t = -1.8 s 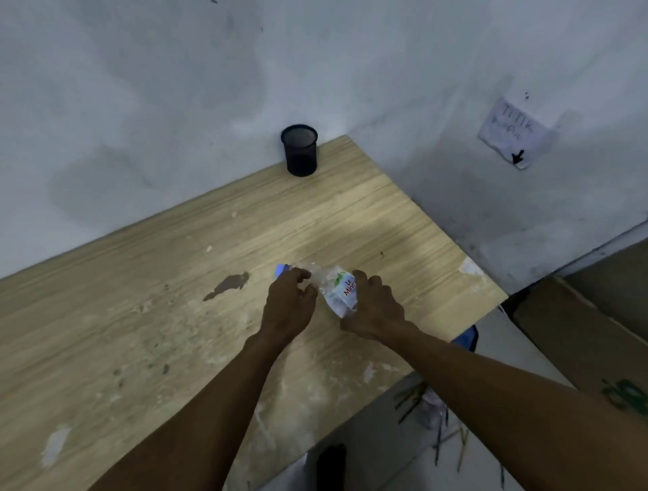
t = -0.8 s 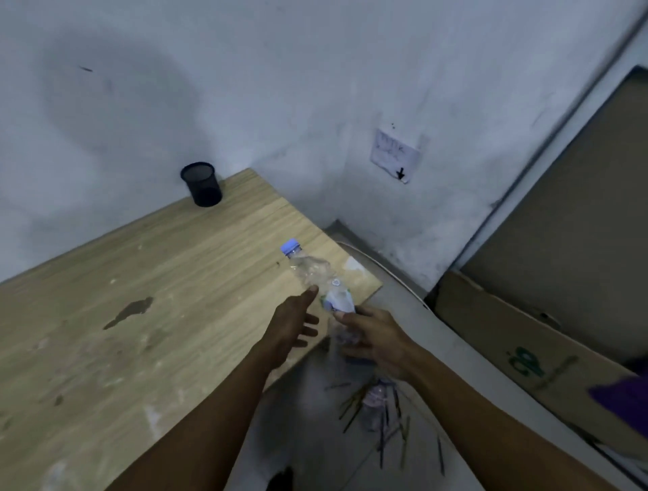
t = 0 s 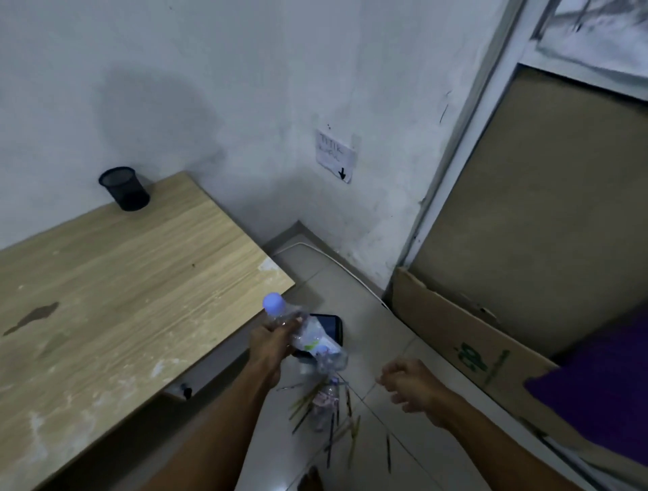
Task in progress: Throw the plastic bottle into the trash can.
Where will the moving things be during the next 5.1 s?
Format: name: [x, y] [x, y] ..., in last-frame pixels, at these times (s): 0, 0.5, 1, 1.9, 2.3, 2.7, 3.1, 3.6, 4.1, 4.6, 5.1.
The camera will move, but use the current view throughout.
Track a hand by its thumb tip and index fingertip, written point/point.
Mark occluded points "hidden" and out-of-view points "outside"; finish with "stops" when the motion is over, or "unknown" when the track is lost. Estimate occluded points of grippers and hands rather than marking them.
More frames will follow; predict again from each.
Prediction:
crushed plastic bottle with white and green label: [307, 333] [311, 334] [335, 347] [317, 351] [316, 348] [318, 340] [323, 344] hidden hidden hidden hidden
left hand: [301, 322]/[301, 321] [299, 326]/[297, 328] [322, 342]/[319, 351] [311, 348]/[308, 348] [317, 346]/[310, 347] [316, 341]/[308, 340] [332, 342]/[317, 342] [317, 345]/[315, 342] [311, 342]/[309, 342] [328, 384]/[321, 378] [332, 405]/[321, 383]
right hand: [374, 375]/[379, 376] [388, 363]/[389, 360] [395, 357]/[392, 352] [331, 341]/[329, 322] [330, 336]/[330, 322] stops

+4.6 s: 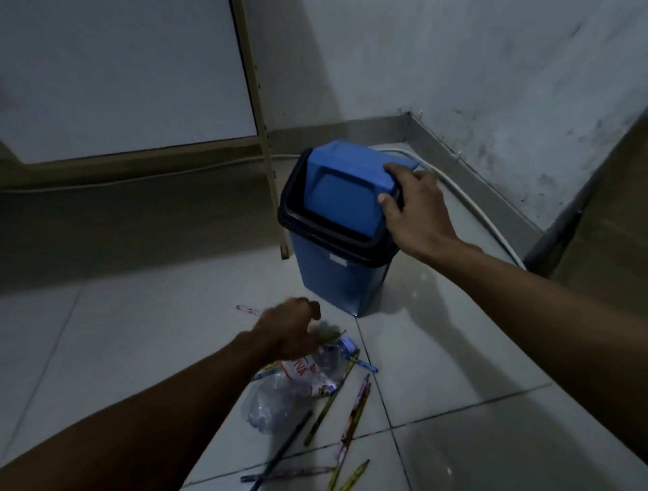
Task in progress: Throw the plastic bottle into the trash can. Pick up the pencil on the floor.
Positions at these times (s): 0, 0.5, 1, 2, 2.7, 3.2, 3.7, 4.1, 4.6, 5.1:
plastic bottle with red and white label: [296, 383] [305, 375] [269, 280] [346, 208] [335, 209] hidden hidden hidden hidden hidden
blue trash can swing lid: [351, 184] [353, 182] [355, 180] [364, 169] [365, 168] [364, 171] [351, 190] stops
left hand: [324, 329]/[318, 314] [313, 388]/[318, 333] [291, 265]/[309, 231] [346, 173]/[317, 188] [316, 184]/[315, 184] [339, 219]/[317, 224] [327, 210]/[307, 208] [299, 201]/[295, 194] [277, 253]/[276, 245] [258, 314]/[272, 301]
right hand: [382, 190]/[388, 161] [383, 192]/[389, 161] [383, 191]/[391, 162] [382, 193]/[390, 162] [390, 192]/[394, 161] [385, 195]/[391, 161] [383, 196]/[392, 163] [384, 192]/[396, 163] [351, 285]/[352, 271] [313, 347]/[315, 332]

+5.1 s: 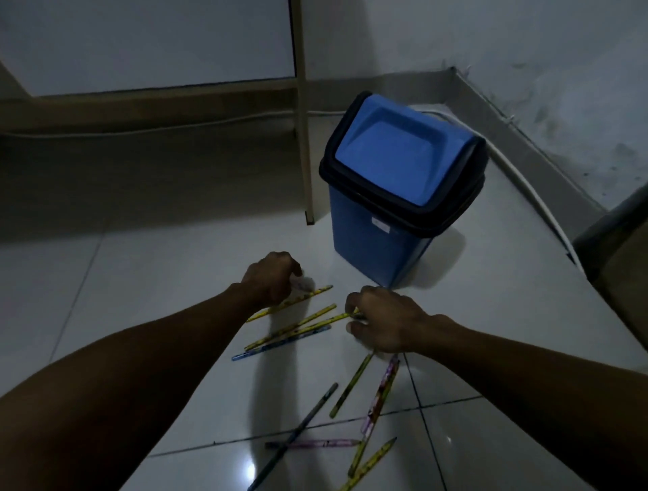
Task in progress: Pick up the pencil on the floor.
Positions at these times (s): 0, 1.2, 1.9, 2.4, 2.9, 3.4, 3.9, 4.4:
pale pink pencil: hidden [288, 266] [242, 269] [226, 283] hidden hidden hidden hidden
yellow patterned pencil: [291, 303] [294, 271] [228, 301] [238, 294] hidden hidden hidden hidden
yellow patterned pencil: [291, 327] [291, 327] [289, 328] [273, 255] [256, 298] hidden hidden hidden
yellow patterned pencil: [322, 323] [322, 323] [322, 323] [322, 323] [322, 323] [320, 318] [319, 321] [352, 293]
blue patterned pencil: [281, 342] [281, 342] [281, 342] [281, 342] [281, 342] [281, 342] [281, 342] [303, 339]
bunch of multicolored pencils: hidden hidden hidden hidden [262, 294] [236, 321] [232, 342] [271, 343]
left hand: [284, 281]/[299, 269] [288, 271]/[282, 270] [259, 275]/[246, 287] [227, 261]/[239, 263] [316, 296]/[302, 284] [270, 283]/[270, 298] [266, 301]/[263, 324] [304, 347]/[299, 333]
right hand: [345, 322]/[345, 305] [344, 311]/[339, 312] [333, 305]/[331, 306] [307, 291]/[303, 295] [310, 296]/[306, 305] [342, 309]/[344, 305] [346, 310]/[340, 310] [369, 299]/[370, 301]

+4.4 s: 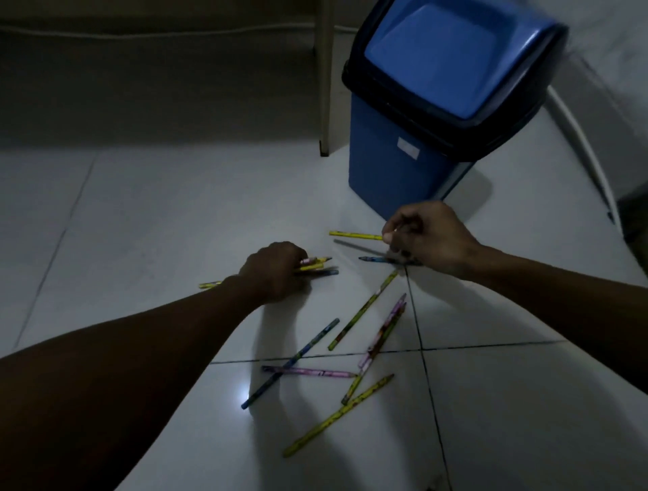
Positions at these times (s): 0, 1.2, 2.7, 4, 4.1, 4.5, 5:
yellow patterned pencil: [364, 236] [383, 242] hidden hidden hidden hidden hidden
blue patterned pencil: [309, 274] [279, 275] hidden hidden hidden hidden hidden
bunch of multicolored pencils: [275, 272] [280, 270] [295, 316] [312, 277] [318, 277] [338, 285] [382, 296]
bunch of mostly yellow pencils: hidden hidden [414, 291] [427, 372] [423, 374] [423, 375] [456, 377]
left hand: [310, 280]/[306, 266] [319, 269]/[301, 273] [317, 338]/[305, 336] [352, 248]/[339, 260] [365, 249]/[344, 259] [395, 285]/[363, 279] [413, 303]/[382, 287]
right hand: [386, 235]/[386, 237] [388, 263]/[394, 264] [394, 272]/[390, 277] [356, 353]/[390, 346] [346, 364]/[383, 349] [361, 368]/[389, 356] [418, 355]/[426, 353]

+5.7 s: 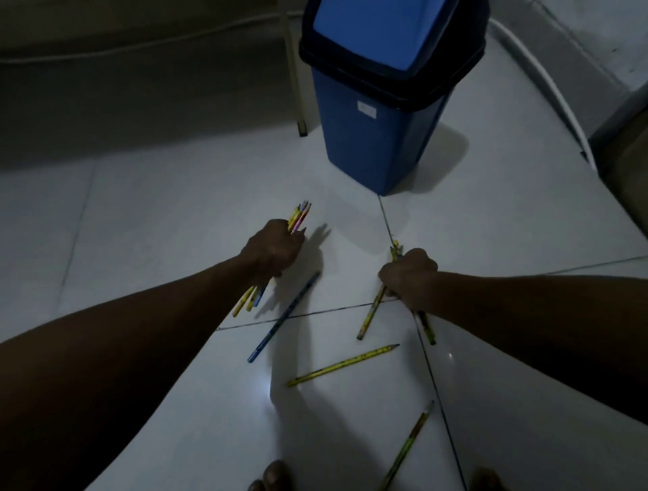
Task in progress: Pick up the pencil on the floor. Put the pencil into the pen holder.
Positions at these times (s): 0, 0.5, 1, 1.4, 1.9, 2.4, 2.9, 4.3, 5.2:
dark blue pencil: [283, 317] [281, 321] [280, 303] hidden hidden hidden hidden hidden hidden
yellow patterned pencil: [342, 364] [342, 364] [336, 366] [345, 320] [457, 267] [486, 274] hidden hidden hidden
green and red pencil: [408, 444] [408, 444] [408, 444] [408, 444] [408, 444] [400, 424] hidden hidden hidden
bunch of multicolored pencils: [275, 254] [290, 278] [281, 279] [307, 260] [420, 374] [410, 377] [352, 221] hidden hidden
bunch of mostly yellow pencils: [412, 291] [413, 311] [398, 333] [415, 302] [547, 268] [512, 265] [461, 254] hidden hidden
left hand: [305, 231]/[297, 242] [317, 297]/[294, 274] [308, 273]/[304, 273] [340, 245]/[337, 253] [465, 422]/[426, 392] [435, 390]/[423, 393] [385, 194]/[380, 200] unknown
right hand: [382, 272]/[391, 273] [382, 293]/[383, 298] [384, 361]/[381, 344] [392, 322]/[392, 320] [505, 224]/[515, 246] [489, 217]/[484, 236] [448, 198]/[445, 214] unknown

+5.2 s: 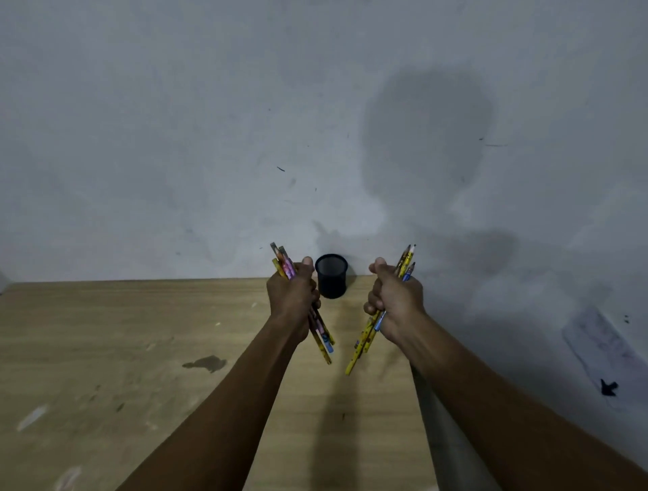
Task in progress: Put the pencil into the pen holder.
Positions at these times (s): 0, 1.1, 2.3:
bunch of multicolored pencils: [302, 302] [321, 244] [318, 251]
bunch of mostly yellow pencils: [383, 307] [349, 238] [341, 258]
left hand: [310, 260]/[311, 273] [331, 236]/[331, 242] [331, 245]/[320, 244]
right hand: [376, 260]/[366, 270] [342, 231]/[333, 239] [344, 243]/[346, 244]

